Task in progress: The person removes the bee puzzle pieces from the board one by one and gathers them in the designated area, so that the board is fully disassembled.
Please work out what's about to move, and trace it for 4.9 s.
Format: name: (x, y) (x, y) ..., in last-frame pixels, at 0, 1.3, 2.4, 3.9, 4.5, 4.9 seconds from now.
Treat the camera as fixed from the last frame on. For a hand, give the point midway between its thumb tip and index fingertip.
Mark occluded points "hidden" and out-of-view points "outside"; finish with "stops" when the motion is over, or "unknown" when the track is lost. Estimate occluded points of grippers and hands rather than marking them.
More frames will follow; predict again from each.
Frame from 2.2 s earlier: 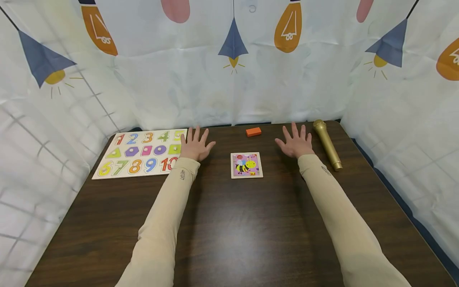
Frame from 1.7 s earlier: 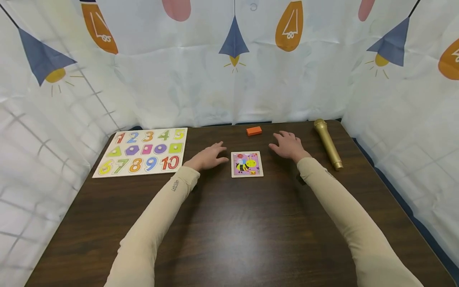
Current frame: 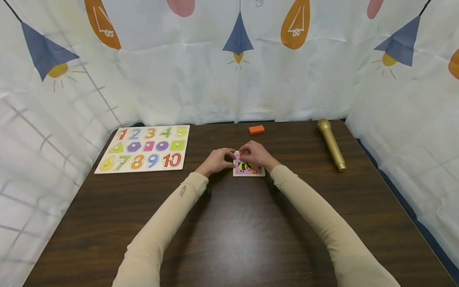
pink corner puzzle piece with red patch: (239, 155) (239, 155) (239, 155) (239, 153) (249, 146) (265, 143)
right hand: (232, 156) (231, 156) (233, 156) (233, 155) (243, 146) (260, 143)

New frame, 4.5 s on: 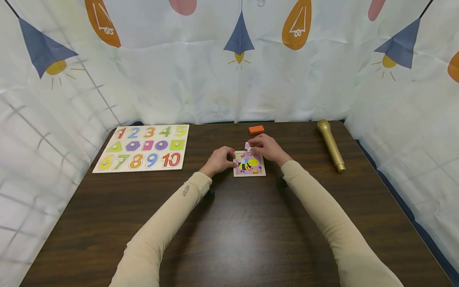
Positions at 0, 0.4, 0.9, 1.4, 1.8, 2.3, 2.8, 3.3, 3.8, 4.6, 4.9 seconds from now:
pink corner puzzle piece with red patch: (249, 146) (265, 143) (271, 144) stops
right hand: (243, 147) (260, 143) (268, 144) (268, 144) (266, 145) (265, 145) (264, 144) (243, 153) (238, 156) stops

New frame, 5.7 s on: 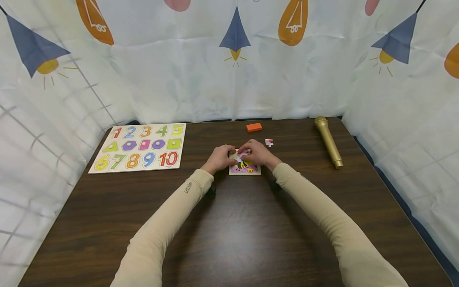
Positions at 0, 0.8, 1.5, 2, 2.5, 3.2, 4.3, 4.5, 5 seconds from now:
pink edge puzzle piece: (243, 154) (243, 154) (243, 152) (252, 146) (275, 138) (281, 142) stops
right hand: (233, 157) (234, 156) (234, 154) (242, 148) (267, 140) (276, 142) stops

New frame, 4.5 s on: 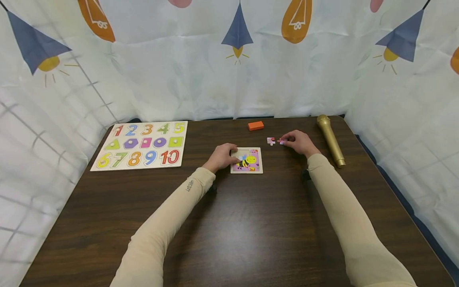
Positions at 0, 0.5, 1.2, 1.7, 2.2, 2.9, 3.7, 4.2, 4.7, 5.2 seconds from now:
right hand: (277, 141) (277, 141) (265, 142) (246, 155) stops

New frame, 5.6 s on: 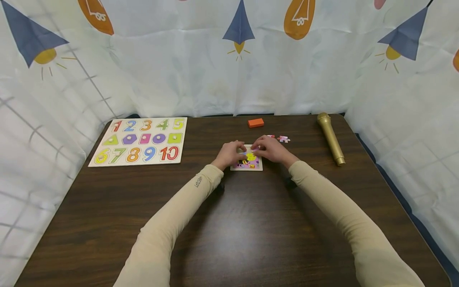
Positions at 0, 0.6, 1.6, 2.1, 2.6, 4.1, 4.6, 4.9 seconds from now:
pink corner puzzle piece with flower: (255, 147) (278, 134) (296, 139) stops
right hand: (247, 152) (271, 138) (289, 141) (290, 141) (291, 142) (290, 141) (269, 141) (243, 149)

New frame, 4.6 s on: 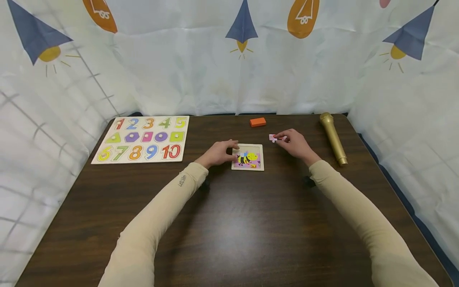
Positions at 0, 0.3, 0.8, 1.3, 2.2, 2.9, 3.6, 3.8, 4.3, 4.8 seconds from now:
right hand: (271, 140) (245, 148) (232, 157) stops

